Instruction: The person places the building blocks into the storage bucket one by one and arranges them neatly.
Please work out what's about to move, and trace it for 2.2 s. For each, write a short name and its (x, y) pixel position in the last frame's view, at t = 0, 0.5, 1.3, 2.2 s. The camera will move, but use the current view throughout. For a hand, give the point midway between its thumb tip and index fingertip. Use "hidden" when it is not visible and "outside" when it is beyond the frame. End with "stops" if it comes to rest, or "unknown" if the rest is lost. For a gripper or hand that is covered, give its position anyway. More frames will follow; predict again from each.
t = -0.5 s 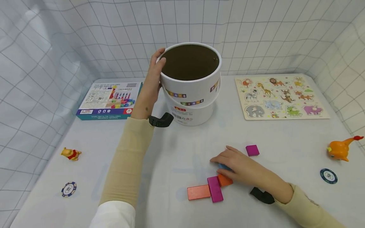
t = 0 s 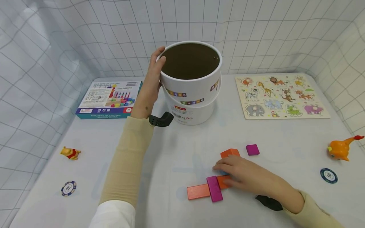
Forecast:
light blue rectangular block: (225, 169) (226, 171) (223, 171) (197, 61)
right hand: (213, 177) (217, 173) (214, 173) (187, 56)

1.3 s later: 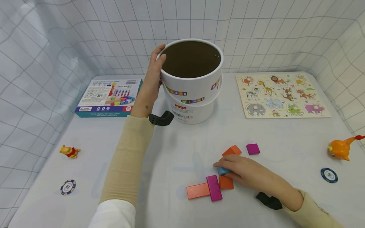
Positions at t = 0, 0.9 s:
light blue rectangular block: (224, 170) (198, 59)
right hand: (214, 172) (188, 54)

